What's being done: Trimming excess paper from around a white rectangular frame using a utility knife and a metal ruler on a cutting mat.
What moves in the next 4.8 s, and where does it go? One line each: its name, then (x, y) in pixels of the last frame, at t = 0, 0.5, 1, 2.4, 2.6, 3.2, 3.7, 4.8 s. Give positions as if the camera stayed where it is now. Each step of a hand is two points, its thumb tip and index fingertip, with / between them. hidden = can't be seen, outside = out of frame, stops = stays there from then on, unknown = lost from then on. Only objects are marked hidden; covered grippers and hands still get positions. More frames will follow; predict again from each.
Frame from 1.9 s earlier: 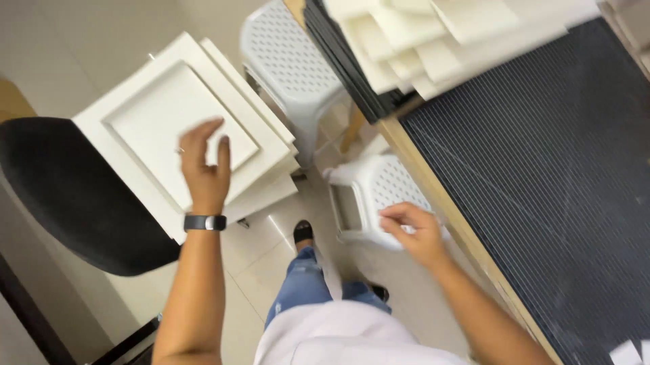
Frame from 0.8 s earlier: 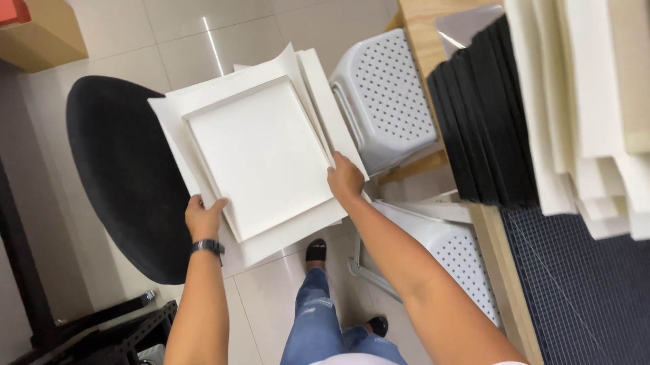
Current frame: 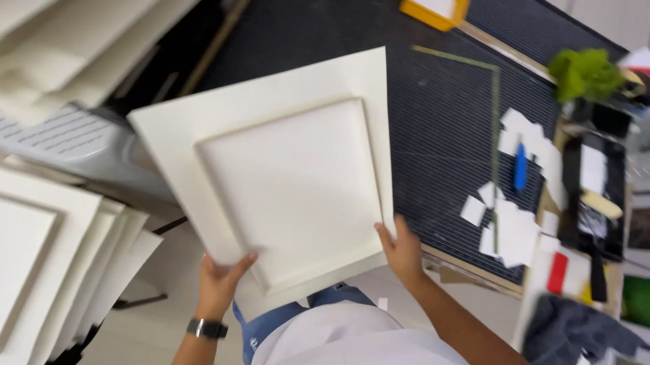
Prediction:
white rectangular frame on paper sheet: (292, 193) (376, 114) (380, 101) (370, 108) (371, 112) (369, 113) (368, 106) (370, 98)
L-shaped metal ruler: (496, 162) (479, 111) (464, 111) (456, 90) (446, 84) (423, 83) (418, 87) (416, 94)
left hand: (254, 253)/(239, 237) (337, 140)/(314, 131) (336, 130)/(310, 123) (389, 182)/(397, 177) (388, 185)/(397, 181) (386, 189)/(395, 182) (385, 183)/(395, 176) (407, 124)/(409, 127)
right hand: (377, 226)/(386, 228) (478, 186)/(491, 181) (475, 190)/(484, 177) (463, 165)/(464, 161) (454, 158)/(456, 152) (436, 160)/(439, 152) (432, 164)/(435, 155) (426, 178)/(429, 168)

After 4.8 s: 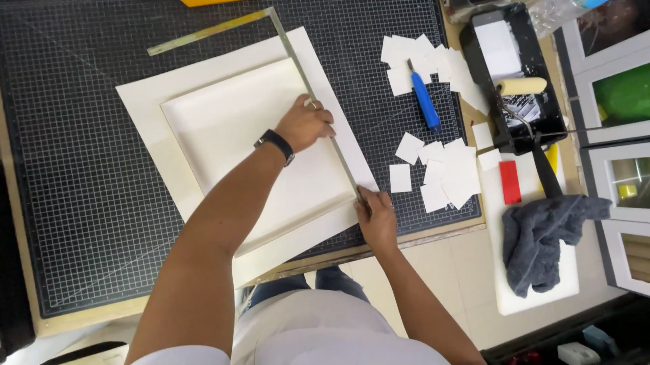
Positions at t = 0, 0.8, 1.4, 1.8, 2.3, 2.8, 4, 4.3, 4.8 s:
blue utility knife: (424, 97) (424, 97) (424, 97) (424, 97) (422, 95) (429, 122) (377, 213) (375, 209) (404, 245)
left hand: (325, 134)/(329, 135) (337, 155)/(339, 153) stops
right hand: (359, 202)/(360, 187) (371, 197)/(369, 186) (368, 198)/(368, 188) (368, 198)/(367, 188) (415, 123)/(433, 101) (421, 147)/(438, 124) (384, 236)/(384, 211) (383, 236)/(381, 210) (407, 266)/(412, 237)

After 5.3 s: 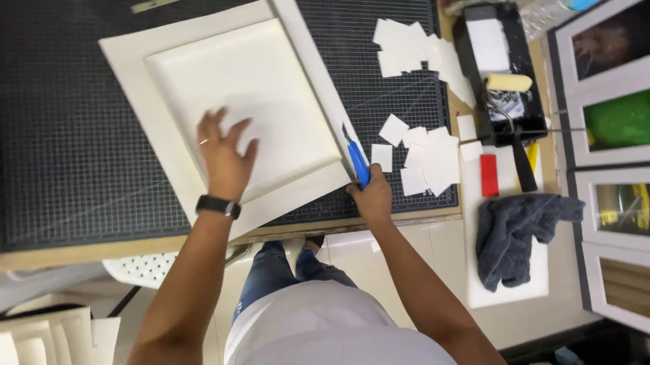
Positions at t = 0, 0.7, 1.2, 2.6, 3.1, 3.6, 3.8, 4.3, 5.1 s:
white rectangular frame on paper sheet: (244, 112) (252, 117) (278, 84) stops
L-shaped metal ruler: (313, 86) (270, 104) (215, 127) (230, 132) stops
blue utility knife: (357, 162) (349, 166) (305, 187) (306, 205) (295, 212) (295, 211) (295, 211) (294, 210) (302, 223)
left hand: (255, 141)/(249, 121) (230, 196)/(213, 180) (264, 158)/(253, 149) (267, 183)/(236, 138) stops
right hand: (347, 189)/(365, 177) (326, 205)/(329, 181) (291, 221)/(295, 199) (299, 224)/(313, 212) (305, 226)/(300, 199) (303, 226)/(297, 199) (304, 226)/(298, 199) (303, 226)/(297, 199) (317, 244)/(305, 216)

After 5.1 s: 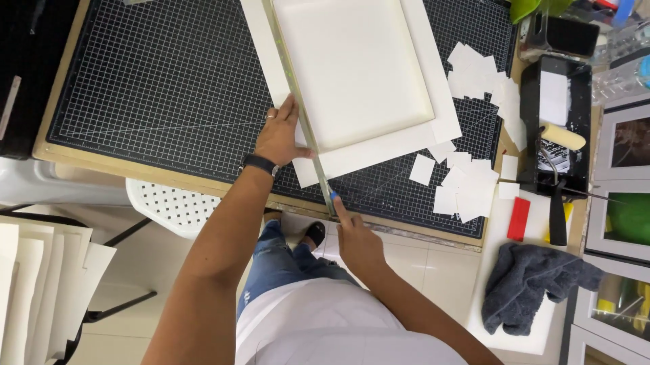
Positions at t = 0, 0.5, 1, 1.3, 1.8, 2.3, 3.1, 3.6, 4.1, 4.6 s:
white rectangular frame on paper sheet: (351, 63) (351, 63) (351, 63) (351, 63) (347, 66) (318, 71) (310, 77) stops
L-shaped metal ruler: (296, 95) (297, 96) (289, 93) (288, 82) (366, 71) (434, 101) (422, 98) (387, 164) (380, 179) (379, 180)
blue utility knife: (334, 200) (338, 186) (328, 180) (326, 174) (402, 174) (437, 198) (428, 192) (401, 189) (393, 191) (399, 192)
left hand: (313, 156)/(296, 104) (308, 185)/(307, 173) (317, 206)/(298, 183) (294, 193)/(302, 185) (318, 155)/(317, 143) (367, 166)/(358, 151) (391, 132)/(388, 132) (374, 150)/(385, 138) (370, 169)/(385, 162) (375, 177)/(383, 162)
right hand: (340, 226)/(337, 195) (333, 200)/(343, 187) (316, 195)/(328, 188) (307, 191)/(316, 181) (381, 189)/(388, 183) (415, 208)/(419, 207) (407, 202)/(412, 201) (384, 202)/(399, 197) stops

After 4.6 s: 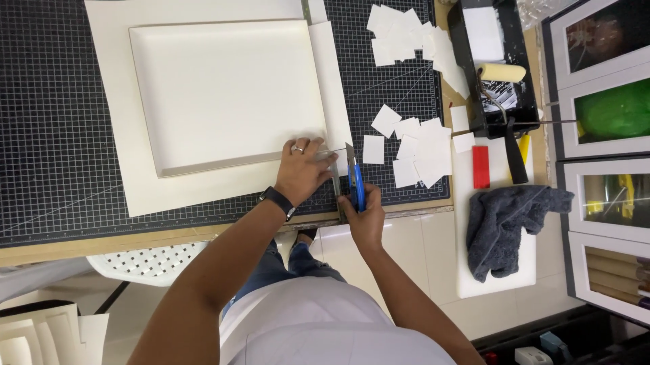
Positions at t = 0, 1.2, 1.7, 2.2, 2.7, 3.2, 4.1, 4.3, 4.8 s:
L-shaped metal ruler: (335, 177) (334, 175) (334, 170) (331, 159) (322, 114) (321, 117) (324, 106) (323, 105) (321, 101)
blue utility knife: (356, 185) (340, 185) (374, 197) (376, 83) (343, 38) (334, 33) (314, 24) (316, 38) (341, 34)
small white paper corner offcut: hidden (347, 160) (363, 166) (372, 160) stops
small white paper corner offcut: hidden hidden hidden hidden hidden hidden (317, 4) (317, 4) (332, 5)
left hand: (331, 175)/(334, 157) (331, 174)/(331, 158) (330, 174)/(330, 157) (298, 50)/(298, 18) (298, 31)/(300, 15) (299, 35)/(303, 27) (300, 33)/(305, 26) stops
right hand: (340, 201)/(358, 192) (344, 208)/(346, 176) (371, 218)/(379, 184) (359, 103)/(372, 89) (327, 60)/(340, 44) (318, 55)/(330, 39) (314, 40)/(314, 2) (317, 58)/(317, 20) (342, 58)/(346, 20)

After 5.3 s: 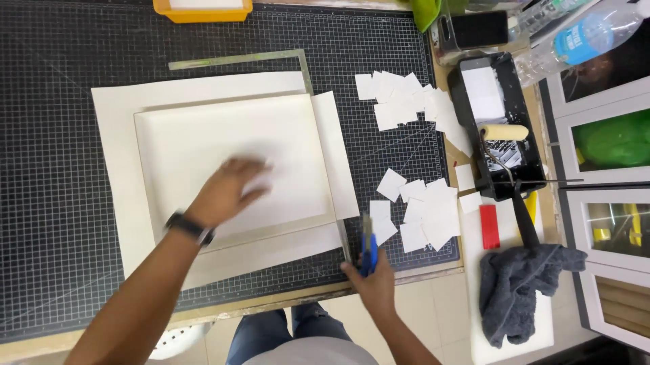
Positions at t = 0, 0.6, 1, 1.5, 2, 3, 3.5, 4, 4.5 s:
white rectangular frame on paper sheet: (234, 170) (187, 223) (201, 200) (228, 173) (233, 170) (240, 160) stops
L-shaped metal ruler: (325, 162) (340, 165) (339, 166) (333, 145) (340, 137) (319, 145) stops
blue utility knife: (369, 250) (383, 260) (386, 270) (389, 240) (403, 229) (368, 252) (366, 250) (364, 250) (359, 259)
left hand: (266, 191)/(270, 168) (250, 294)/(250, 266) (294, 226)/(284, 201) (320, 199)/(306, 178) (325, 199)/(312, 177) (327, 183)/(331, 164) (327, 195)/(330, 197) stops
right hand: (344, 264)/(362, 254) (360, 275)/(380, 275) (362, 290)/(378, 285) (366, 264)/(381, 253) (380, 252)/(393, 242) (349, 264)/(365, 256) (350, 265)/(365, 253) (350, 265)/(364, 254) (353, 278)/(370, 252)

